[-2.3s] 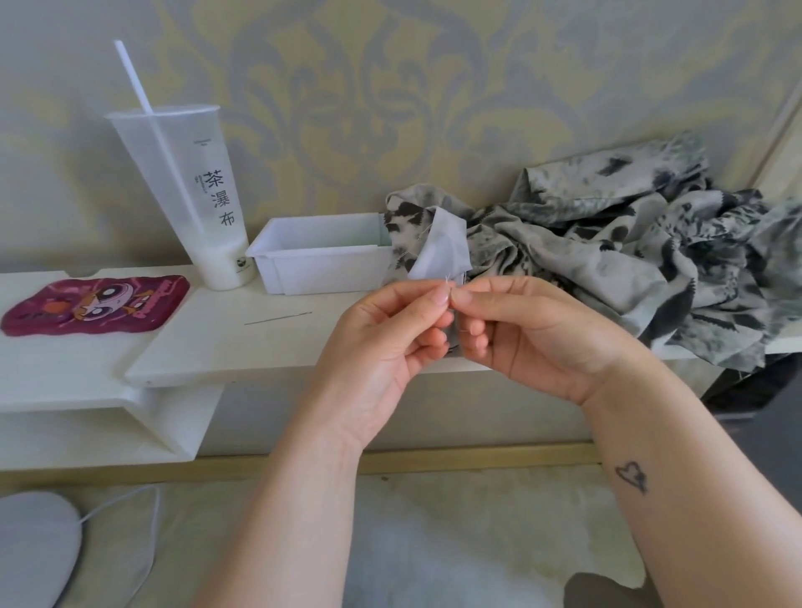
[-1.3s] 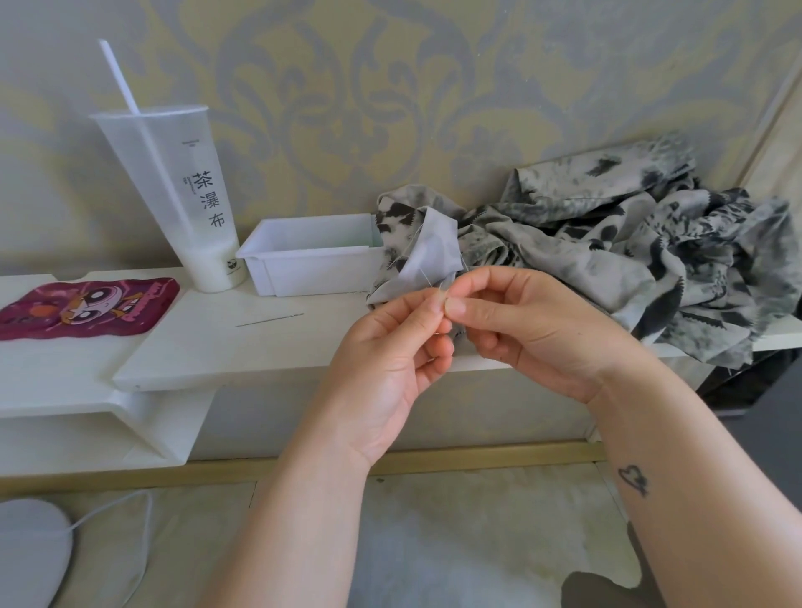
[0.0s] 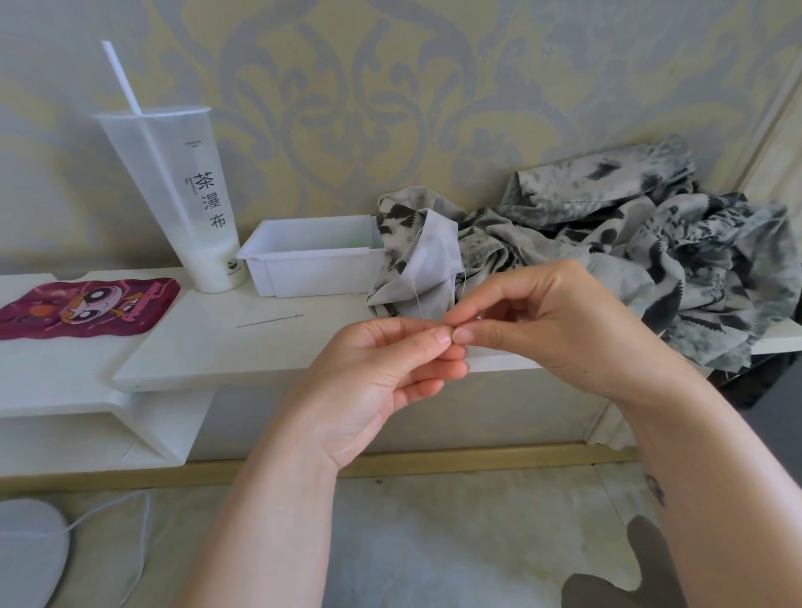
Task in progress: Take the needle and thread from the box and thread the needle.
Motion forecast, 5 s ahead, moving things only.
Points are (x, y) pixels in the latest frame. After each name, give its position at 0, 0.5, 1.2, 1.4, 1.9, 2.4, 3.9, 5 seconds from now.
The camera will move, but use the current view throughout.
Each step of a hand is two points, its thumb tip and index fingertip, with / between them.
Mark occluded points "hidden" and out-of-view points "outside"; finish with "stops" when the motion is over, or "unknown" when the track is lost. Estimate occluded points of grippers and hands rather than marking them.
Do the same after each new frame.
sewing needle: (451, 331) (457, 312) (452, 299) (446, 301) (434, 304) (423, 307) hidden (440, 302)
white thread: (445, 325) (455, 308) (453, 303) (461, 302) (436, 308) (421, 308) (425, 314) (438, 302)
left hand: (450, 338)/(462, 337) (458, 324)/(467, 322) (453, 294)/(480, 293) (459, 303)/(480, 306) (427, 304)/(453, 331) (412, 308)/(431, 341) (417, 298)/(424, 316) (432, 295)/(456, 305)
right hand: (454, 331)/(438, 321) (457, 307)/(460, 315) (451, 293)/(450, 300) (457, 289)/(457, 298) (444, 306)/(432, 312) (440, 314)/(433, 335) (435, 315)/(440, 325) (444, 302)/(440, 314)

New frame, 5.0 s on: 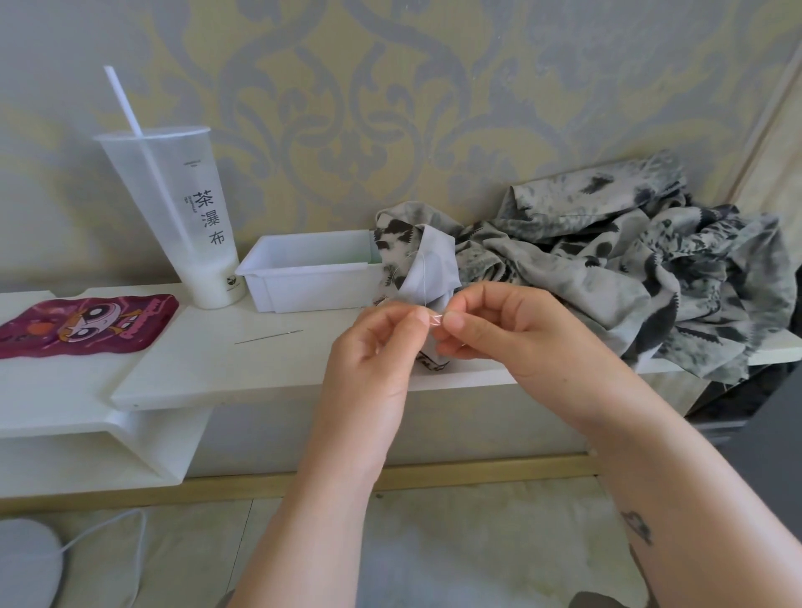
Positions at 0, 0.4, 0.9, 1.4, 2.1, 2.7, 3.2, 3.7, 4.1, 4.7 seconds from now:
sewing needle: (437, 318) (427, 318) (421, 310) (426, 311) (442, 309) (435, 316) (440, 314) (428, 312) (417, 311) (424, 310)
white thread: (435, 318) (426, 318) (424, 310) (426, 311) (439, 311) (435, 318) (438, 315) (431, 304) (404, 295) (411, 302)
left hand: (429, 311)/(453, 322) (424, 310)/(448, 333) (408, 298)/(422, 307) (416, 297)/(432, 308) (431, 320)/(451, 328) (430, 312)/(446, 326) (437, 313)/(452, 320) (438, 300)/(439, 291) (417, 297)/(423, 292) (414, 297)/(419, 289)
right hand: (441, 318)/(438, 330) (427, 319)/(426, 331) (434, 332)/(433, 308) (425, 319)/(428, 320) (445, 300)/(445, 305) (437, 311)/(437, 315) (443, 307)/(437, 312) (419, 335)/(398, 309) (421, 325)/(416, 335) (432, 317)/(436, 330)

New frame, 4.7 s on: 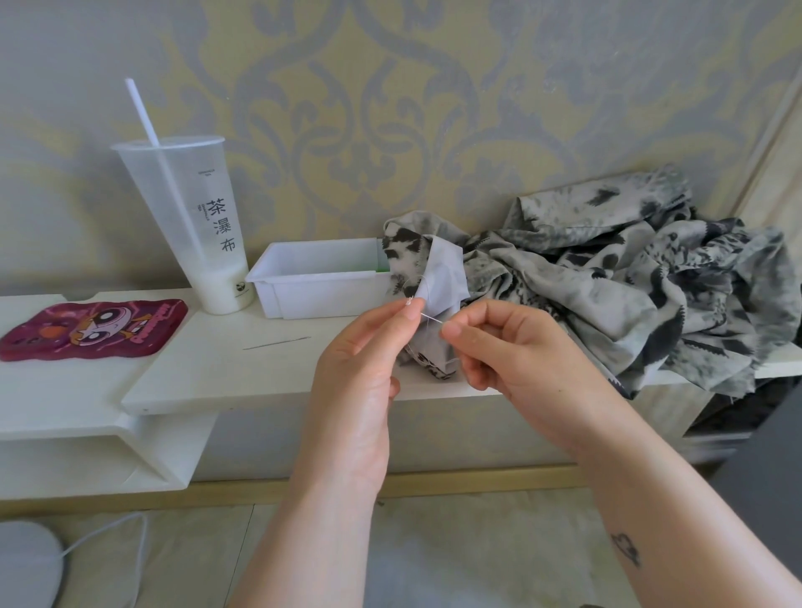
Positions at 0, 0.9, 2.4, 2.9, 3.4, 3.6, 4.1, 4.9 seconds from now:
white thread: (421, 312) (435, 312) (432, 317) (430, 319) (427, 319) (429, 319) (429, 321) (441, 326)
left hand: (426, 308)/(429, 300) (447, 310)/(448, 297) (438, 321)/(439, 313) (430, 321)/(434, 322) (431, 324)/(434, 311) (435, 329)/(438, 309) (430, 320)/(436, 323) (444, 329)/(455, 316)
right hand: (441, 327)/(445, 340) (440, 330)/(418, 338) (438, 312)/(443, 326) (436, 317)/(438, 330) (443, 312)/(447, 326) (441, 312)/(446, 324) (436, 317)/(441, 332) (441, 320)/(442, 335)

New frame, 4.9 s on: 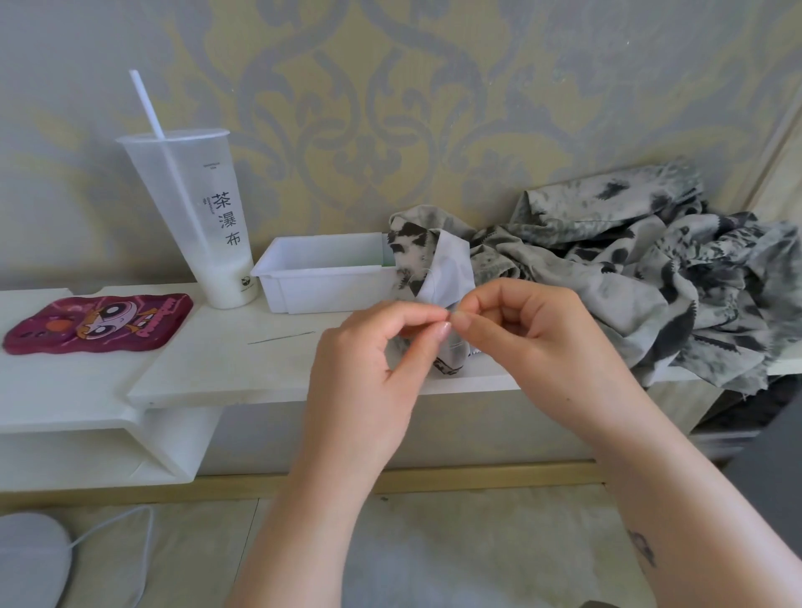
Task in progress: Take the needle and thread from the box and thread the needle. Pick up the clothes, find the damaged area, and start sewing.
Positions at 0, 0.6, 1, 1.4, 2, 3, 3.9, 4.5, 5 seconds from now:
sewing needle: (450, 315) (481, 294) (568, 258) (765, 259) outside (797, 258) outside (707, 222) (745, 81)
white thread: (449, 320) (384, 279) (432, 266) (534, 290) (583, 320) (669, 541) (651, 330) outside outside
grey and black patterned garment: (606, 273) (606, 273) (606, 273) (606, 273) (606, 273) (606, 273) (606, 273) (616, 269) (636, 232)
left hand: (451, 323)/(462, 310) (274, 263)/(283, 243) (268, 228)/(289, 238) (296, 315)/(308, 314) (281, 347)/(295, 338) (671, 208)/(721, 308) (615, 304)/(640, 367) (627, 329)/(642, 260) (450, 102)/(467, 105)
right hand: (448, 314)/(449, 329) (485, 286)/(490, 306) (579, 250)/(588, 271) (780, 248)/(781, 270) outside (790, 258)/(801, 294) outside (701, 225)/(689, 220) (736, 78)/(744, 100)

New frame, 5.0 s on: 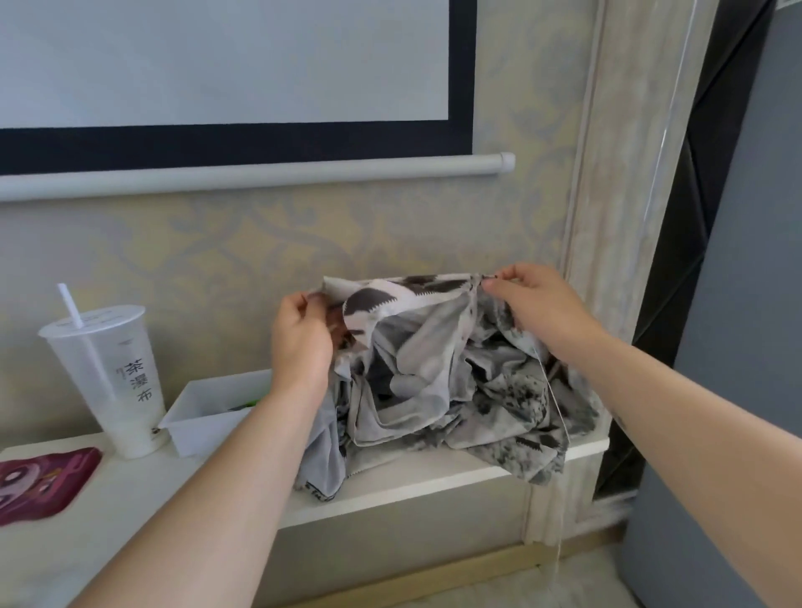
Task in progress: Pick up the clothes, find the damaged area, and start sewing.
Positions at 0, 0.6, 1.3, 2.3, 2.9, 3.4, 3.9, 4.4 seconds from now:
sewing needle: (486, 280) (462, 344) (364, 344) hidden hidden hidden hidden hidden
white thread: (561, 451) (567, 518) (541, 493) (550, 453) (555, 489) (557, 520) (551, 464) (547, 526)
grey and black patterned garment: (441, 376) (433, 395) (401, 398) (440, 385) (454, 393) (446, 399) (440, 379) (423, 414)
left hand: (314, 289)/(325, 292) (336, 362)/(322, 322) (264, 311)/(283, 313) (387, 220)/(412, 241) (423, 355)/(414, 301) (410, 444)/(408, 396) (324, 300)/(340, 309) (297, 334)/(297, 311)
right hand: (481, 277)/(488, 290) (457, 342)/(476, 359) (363, 334)/(366, 336) (420, 294)/(435, 244) (508, 302)/(516, 318) (415, 416)/(404, 392) (485, 252)/(475, 268) (454, 387)/(501, 383)

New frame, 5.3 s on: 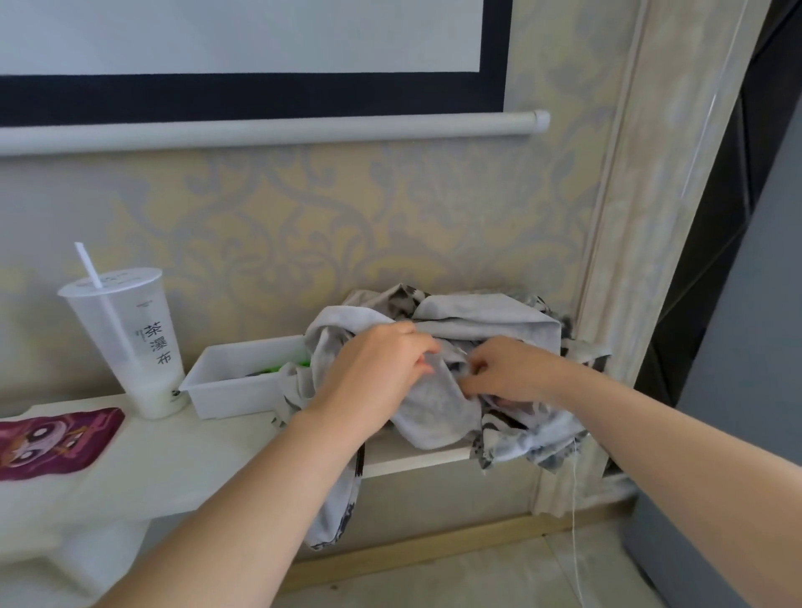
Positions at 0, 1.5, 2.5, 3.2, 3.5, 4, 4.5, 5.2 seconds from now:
sewing needle: hidden hidden hidden (403, 234) (412, 227) (414, 228) (441, 212) (481, 158)
white thread: (575, 520) (464, 459) (464, 445) (483, 475) (489, 477) (492, 475) (507, 511) (472, 441)
grey and black patterned garment: (449, 382) (410, 395) (411, 396) (434, 380) (438, 381) (434, 376) (432, 372) (417, 337)
left hand: (437, 345)/(441, 336) (338, 270)/(312, 319) (344, 279)/(326, 330) (458, 337)/(426, 312) (448, 350)/(404, 320) (452, 355)/(386, 322) (394, 347)/(363, 389) (272, 243)/(289, 242)
right hand: (455, 386)/(487, 384) (377, 301)/(365, 287) (369, 301)/(368, 301) (408, 235)/(411, 248) (413, 226)/(415, 246) (417, 227)/(417, 244) (446, 210)/(440, 228) (484, 166)/(475, 165)

